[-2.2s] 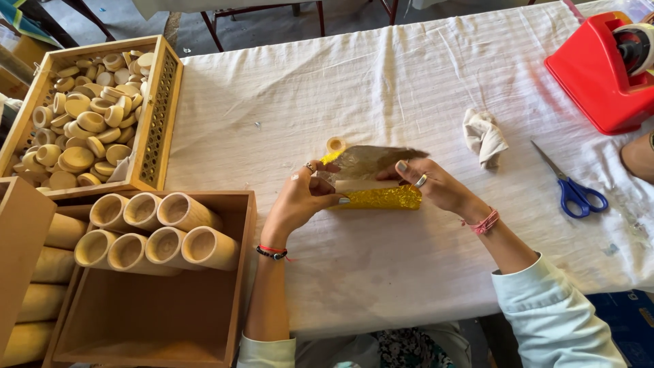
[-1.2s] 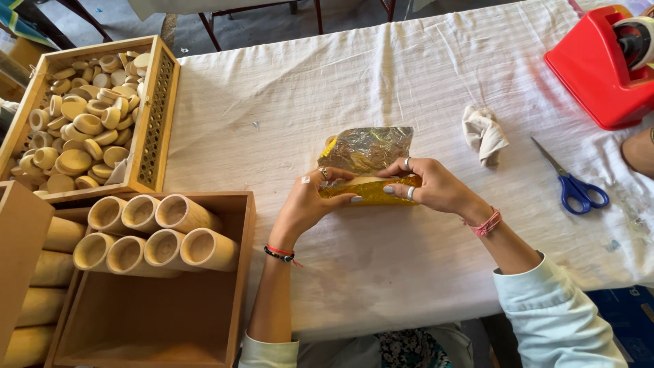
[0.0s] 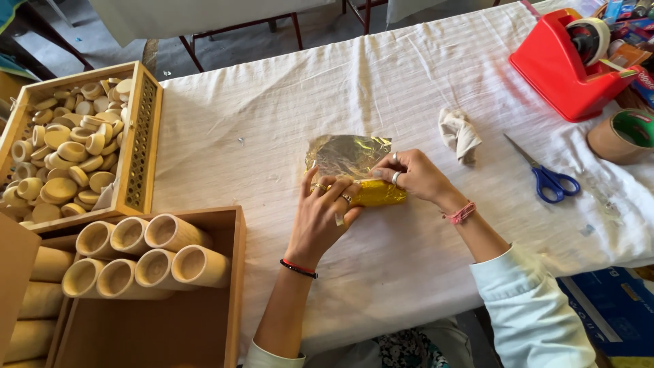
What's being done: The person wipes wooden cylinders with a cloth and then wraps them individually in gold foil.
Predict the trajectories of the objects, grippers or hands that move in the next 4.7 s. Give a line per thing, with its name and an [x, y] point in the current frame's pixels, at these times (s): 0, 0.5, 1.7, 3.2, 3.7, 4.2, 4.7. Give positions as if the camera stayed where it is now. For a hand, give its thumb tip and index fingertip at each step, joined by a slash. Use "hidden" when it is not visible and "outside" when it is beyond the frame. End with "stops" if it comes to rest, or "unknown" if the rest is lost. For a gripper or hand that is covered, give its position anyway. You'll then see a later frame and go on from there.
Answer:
wooden cylinder in gold foil: [362, 188] [359, 187] [355, 184] [353, 185] [352, 188] [352, 196] [356, 201]
left hand: [360, 212]/[357, 188] [358, 214]/[356, 185] [357, 209]/[355, 180] [361, 205]/[350, 185] [358, 200]/[340, 155] [342, 193]/[342, 190] [344, 194]/[346, 192]
right hand: [377, 173]/[374, 171] [381, 164]/[392, 149] [372, 164]/[363, 166] [373, 204]/[364, 179] [373, 202]/[365, 173] [369, 211]/[361, 181] [372, 195]/[366, 182]

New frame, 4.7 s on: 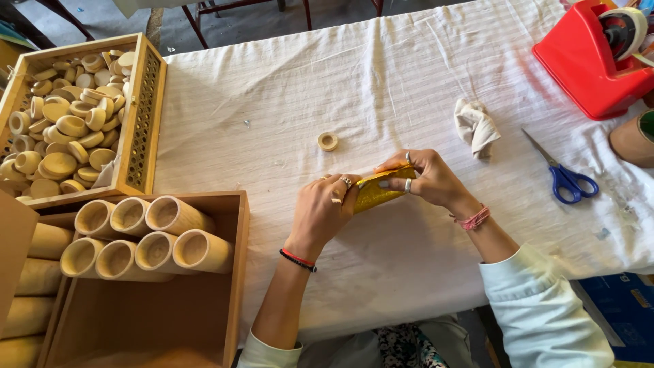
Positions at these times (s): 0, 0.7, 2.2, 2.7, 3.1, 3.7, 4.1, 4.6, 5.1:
wooden cylinder in gold foil: [368, 192] [368, 189] [359, 182] [365, 162] [362, 149] [370, 156] [362, 163] [361, 179] [362, 183]
left hand: [356, 185]/[358, 182] [369, 206]/[359, 182] [359, 200]/[348, 167] [328, 158]/[319, 140] [336, 167]/[325, 139] [368, 184]/[360, 159] [338, 172]/[346, 157] [345, 176]/[328, 152] [359, 190]/[349, 171]
right hand: [385, 186]/[379, 173] [384, 178]/[379, 173] [379, 198]/[372, 164] [379, 186]/[384, 150] [385, 176]/[385, 154] [385, 194]/[375, 169] [376, 188]/[382, 150] [381, 193]/[377, 164] [381, 186]/[374, 164]

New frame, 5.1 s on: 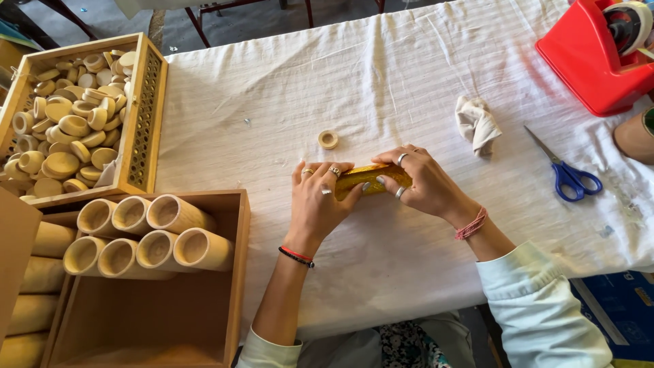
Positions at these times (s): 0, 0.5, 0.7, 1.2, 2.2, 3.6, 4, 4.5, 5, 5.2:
left hand: [360, 187]/[350, 169] [367, 184]/[359, 179] [371, 188]/[368, 175] [374, 197]/[373, 169] [375, 196]/[361, 174] [352, 190]/[344, 170] [367, 200]/[359, 177] [371, 194]/[357, 159] [383, 206]/[362, 164] [378, 200]/[361, 166]
right hand: [382, 183]/[375, 161] [381, 169]/[382, 165] [382, 166]/[383, 162] [388, 159]/[389, 157] [382, 191]/[382, 168] [388, 184]/[364, 175] [380, 192]/[368, 183] [364, 216]/[370, 197] [370, 202]/[371, 197] [389, 177]/[391, 174]

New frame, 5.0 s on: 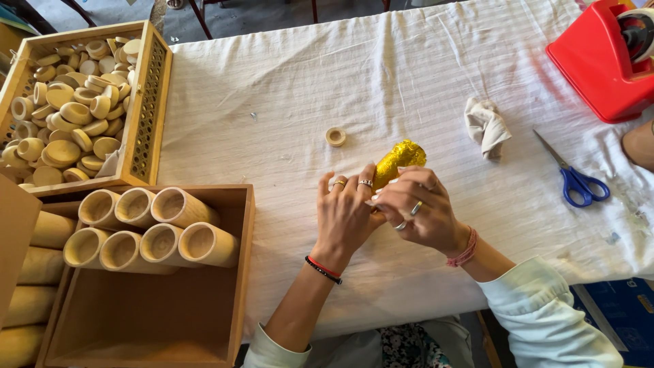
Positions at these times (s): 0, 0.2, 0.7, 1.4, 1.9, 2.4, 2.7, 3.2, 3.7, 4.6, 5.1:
wooden cylinder in gold foil: [378, 179] [379, 181] [374, 186] [369, 187] [374, 177] [389, 194] [407, 170] [378, 162] [377, 178] [348, 169] [374, 177]
left hand: [389, 207]/[370, 163] [385, 200]/[368, 165] [381, 192]/[371, 175] [374, 189]/[368, 179] [377, 189]/[370, 163] [400, 211]/[388, 168] [399, 206]/[389, 162] [344, 166]/[321, 134] [387, 190]/[378, 162] [358, 167]/[351, 158] [395, 191]/[366, 160]
right hand: [378, 202]/[379, 197] [398, 178]/[400, 175] [403, 172]/[404, 170] [395, 189]/[381, 176] [402, 174]/[419, 126] [388, 212]/[394, 167] [409, 182]/[413, 153] [411, 168]/[395, 153] [380, 207]/[384, 164] [372, 220]/[369, 168] [381, 200]/[388, 175]

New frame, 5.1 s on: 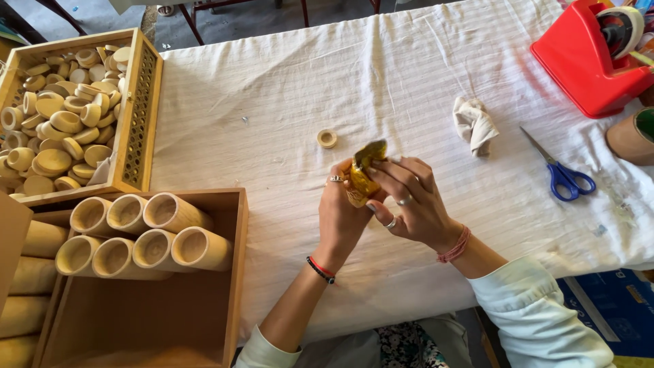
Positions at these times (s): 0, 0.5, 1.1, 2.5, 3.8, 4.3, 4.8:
wooden cylinder in gold foil: [363, 177] [369, 185] [361, 190] [362, 199] [360, 203] [360, 197] [364, 198]
left hand: [384, 190]/[355, 161] [381, 195]/[366, 166] [372, 203]/[360, 166] [359, 172]/[357, 168] [355, 174]/[366, 155] [356, 170]/[361, 145] [357, 169]/[365, 148]
right hand: [370, 200]/[376, 175] [385, 184]/[386, 175] [373, 193]/[377, 180] [364, 178]/[368, 172] [370, 204]/[366, 196] [376, 173]/[377, 170] [373, 172]/[381, 166]

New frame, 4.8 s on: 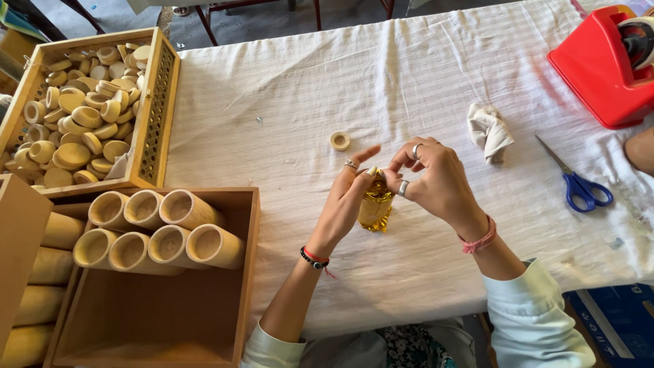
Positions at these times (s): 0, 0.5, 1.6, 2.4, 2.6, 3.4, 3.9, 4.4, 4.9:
wooden cylinder in gold foil: [376, 201] [381, 199] [378, 202] [377, 202] [377, 200] [355, 162] [383, 160] [376, 168] [376, 175]
left hand: [370, 172]/[379, 150] [370, 178]/[388, 155] [374, 185]/[391, 162] [368, 183]/[387, 161] [366, 181]/[382, 159] [345, 158]/[345, 140] [373, 174]/[367, 145] [375, 172]/[373, 150] [363, 168]/[355, 159]
right hand: [387, 175]/[394, 169] [397, 166]/[398, 171] [386, 180]/[388, 175] [381, 218]/[388, 204] [382, 215]/[390, 203] [366, 193]/[372, 144] [386, 176]/[404, 124] [366, 192]/[384, 137] [374, 188]/[383, 147]

